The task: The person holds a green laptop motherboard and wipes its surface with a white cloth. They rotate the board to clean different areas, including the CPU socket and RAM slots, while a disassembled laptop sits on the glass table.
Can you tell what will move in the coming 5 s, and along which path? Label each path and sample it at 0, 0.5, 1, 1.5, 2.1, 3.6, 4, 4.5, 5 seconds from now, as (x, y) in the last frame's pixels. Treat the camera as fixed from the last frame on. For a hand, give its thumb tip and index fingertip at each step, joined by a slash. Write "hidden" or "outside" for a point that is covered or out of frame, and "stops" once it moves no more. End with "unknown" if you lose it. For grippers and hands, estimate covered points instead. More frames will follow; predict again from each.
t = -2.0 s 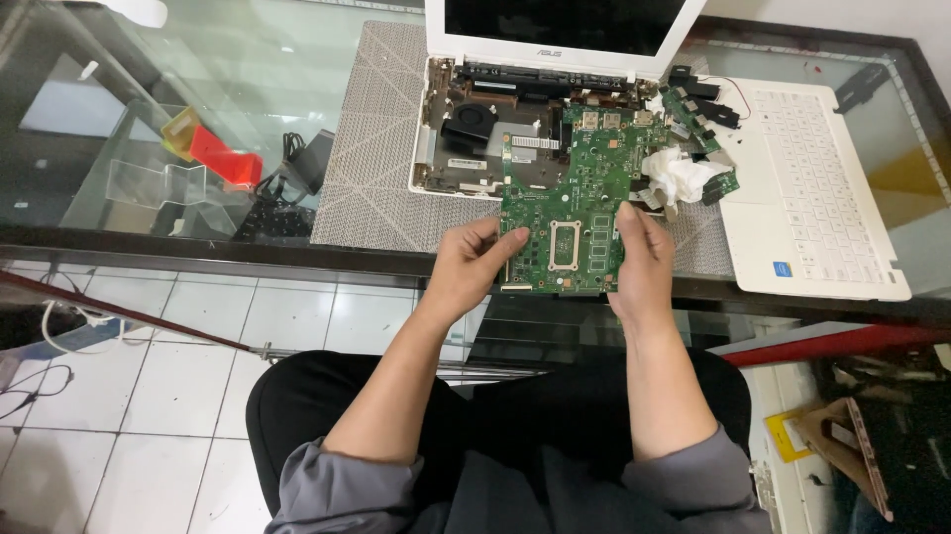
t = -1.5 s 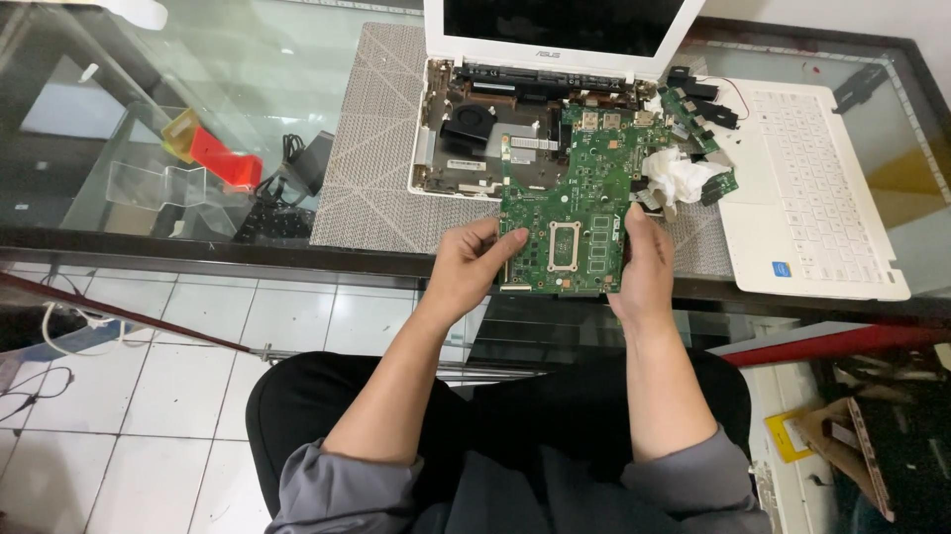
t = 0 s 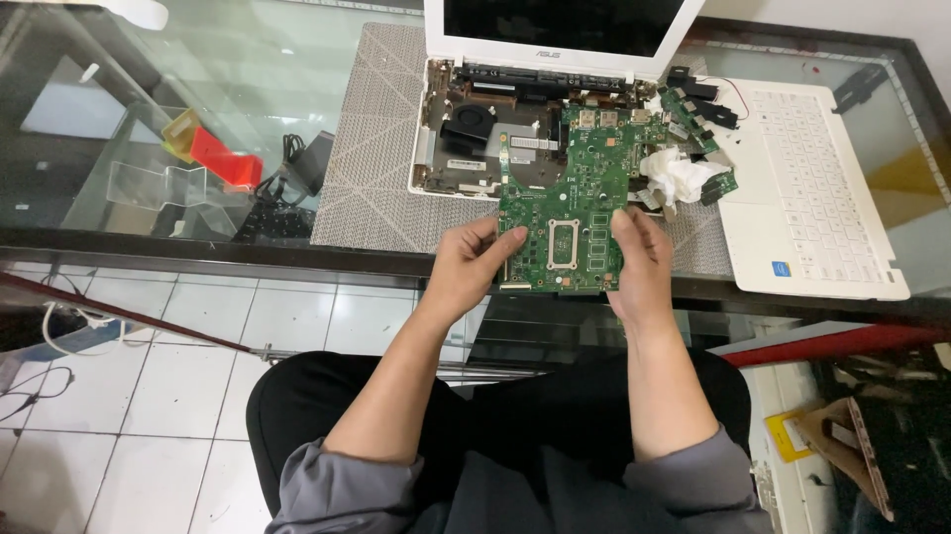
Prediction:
right hand: (617, 213)/(615, 235) (611, 217)/(609, 229) (608, 216)/(613, 238) (620, 210)/(617, 240) (627, 200)/(616, 235) (613, 217)/(615, 244) (610, 217)/(614, 241) (610, 217)/(613, 238) (591, 219)/(600, 233)

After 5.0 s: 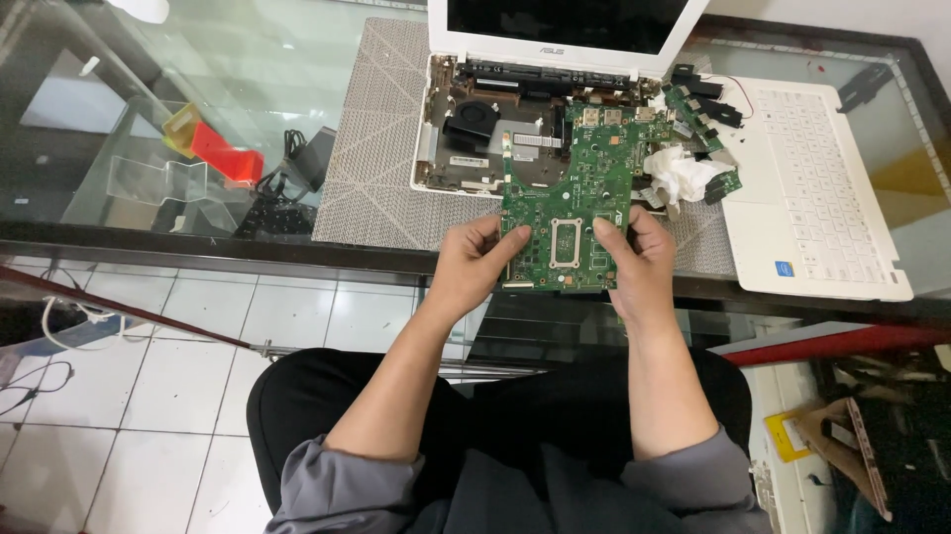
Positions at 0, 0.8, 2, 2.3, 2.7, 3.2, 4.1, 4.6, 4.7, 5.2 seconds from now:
right hand: (594, 217)/(603, 231) (612, 216)/(615, 233) (630, 209)/(625, 244) (606, 216)/(611, 237) (631, 198)/(625, 244) (621, 210)/(623, 237) stops

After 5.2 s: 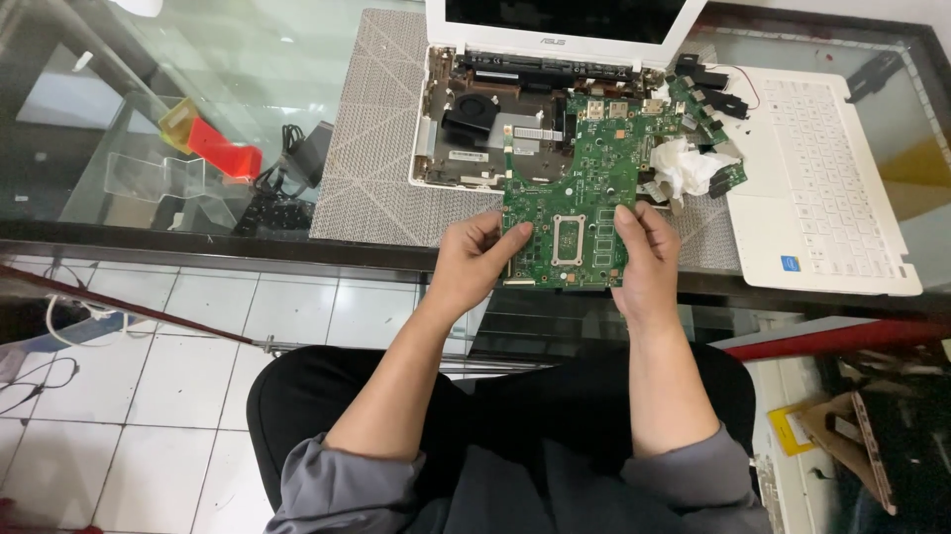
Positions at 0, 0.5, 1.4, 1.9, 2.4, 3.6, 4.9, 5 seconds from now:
green laptop motherboard: (587, 197) (587, 198) (587, 197) (587, 197) (587, 197) (589, 198) (564, 196) (564, 195)
left hand: (531, 228)/(495, 261) (531, 229)/(494, 261) (532, 230)/(495, 261) (531, 229)/(497, 261) (531, 230)/(499, 262) (531, 229)/(500, 261) (518, 222)/(517, 224) (520, 222)/(520, 223)
right hand: (626, 211)/(626, 238) (627, 212)/(629, 239) (626, 213)/(626, 236) (626, 213)/(627, 236) (621, 213)/(622, 233) (628, 206)/(633, 242) (606, 241)/(599, 231) (610, 231)/(604, 221)

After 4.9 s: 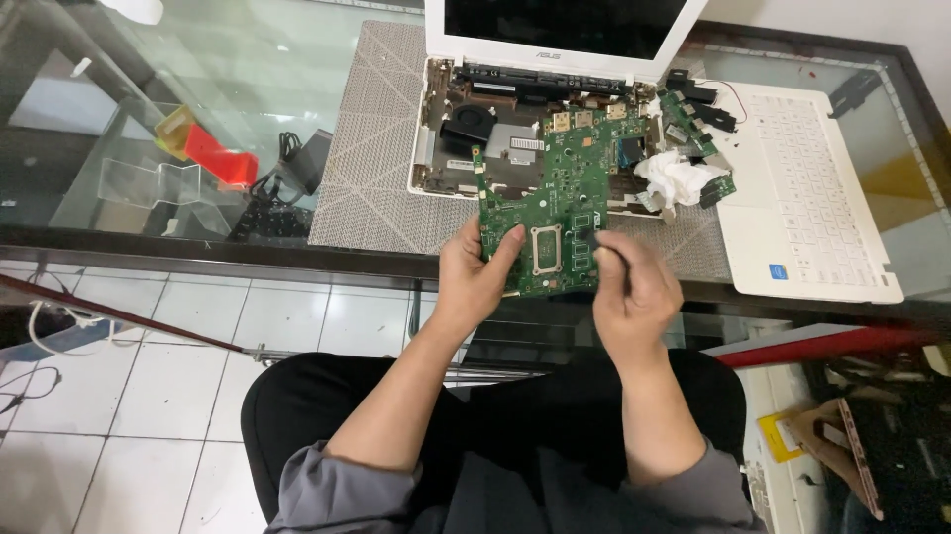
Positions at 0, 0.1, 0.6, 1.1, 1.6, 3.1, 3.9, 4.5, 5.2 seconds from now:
small black brush: (593, 240) (596, 236) (593, 227) (584, 249) (595, 253) hidden (602, 246) (618, 254) (603, 267)
right hand: (601, 249)/(595, 240) (605, 239)/(599, 229) (608, 234)/(600, 223) (596, 253)/(587, 245) (612, 256)/(600, 248) (604, 229)/(596, 249) (602, 257)/(601, 249) (627, 259)/(619, 251) (601, 271)/(600, 268)

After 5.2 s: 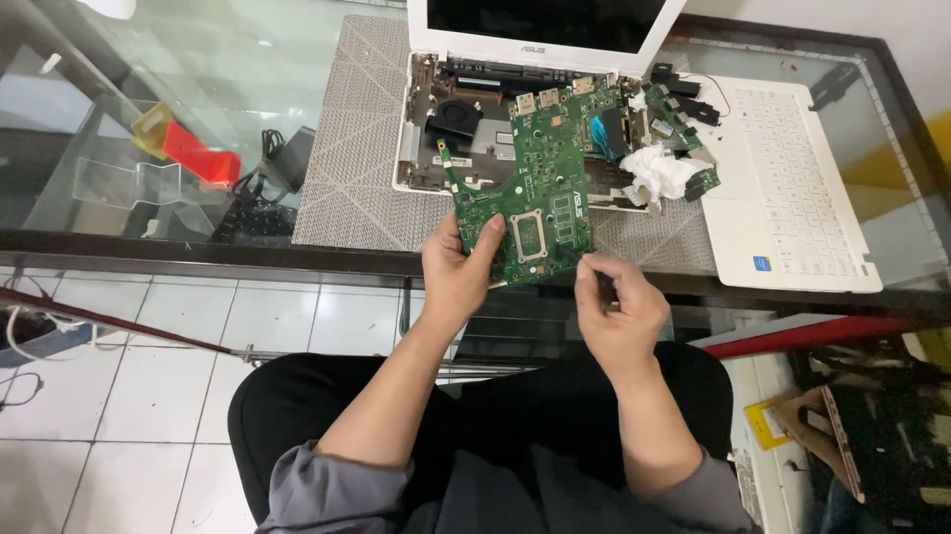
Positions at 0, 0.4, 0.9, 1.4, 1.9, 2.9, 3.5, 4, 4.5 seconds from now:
green laptop motherboard: (541, 188) (540, 187) (540, 188) (544, 194) (547, 193) (547, 189) (606, 150) (657, 137) (650, 154)
small black brush: (588, 261) (650, 241) (630, 246) (537, 242) (534, 243) hidden hidden hidden hidden
left hand: (490, 228)/(490, 226) (492, 230)/(491, 228) (488, 226)/(484, 225) (491, 231)/(487, 230) (497, 225)/(494, 224) (495, 218)/(492, 217) (601, 290)/(571, 195) (552, 258)/(481, 207) (514, 269)/(499, 235)
right hand: (587, 266)/(585, 263) (662, 245)/(662, 241) (642, 253)/(646, 251) (550, 260)/(541, 250) (539, 261)/(532, 253) (635, 225)/(621, 219) (625, 210)/(617, 181) (679, 212)/(667, 193) (676, 240)/(678, 199)

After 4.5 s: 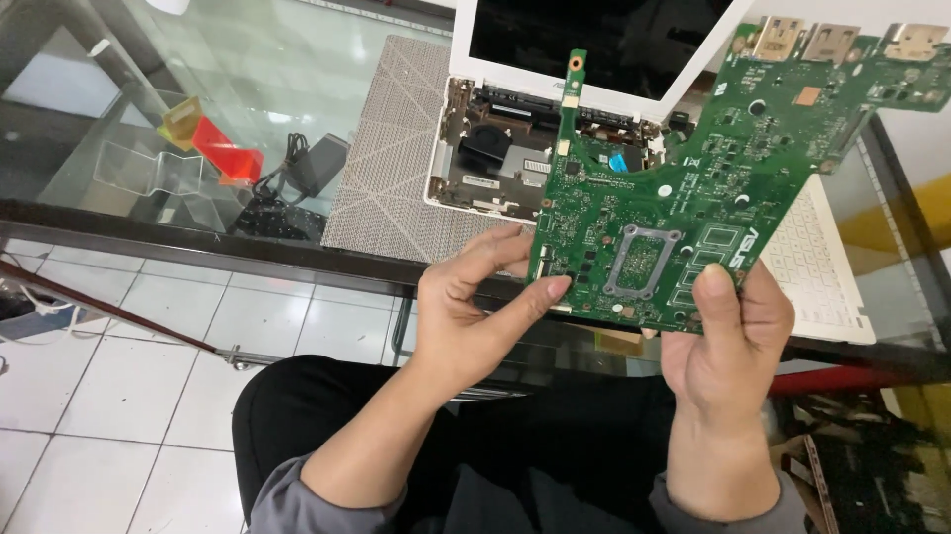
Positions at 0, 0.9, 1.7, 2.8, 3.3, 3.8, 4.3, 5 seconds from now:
green laptop motherboard: (695, 193) (715, 209) (692, 223) (707, 244) (703, 242) (655, 228) (548, 247) (579, 254)
left hand: (560, 287)/(547, 254) (566, 304)/(554, 274) (555, 290)/(545, 266) (559, 310)/(548, 294) (556, 306)/(545, 293) (609, 327)/(557, 217) (561, 287)/(515, 344) (549, 286)/(503, 291)
right hand: (709, 274)/(711, 237) (722, 299)/(751, 238) (698, 297)/(697, 264) (698, 323)/(704, 284) (691, 323)/(706, 283) (648, 302)/(665, 296) (547, 339)/(587, 304) (654, 316)/(651, 305)

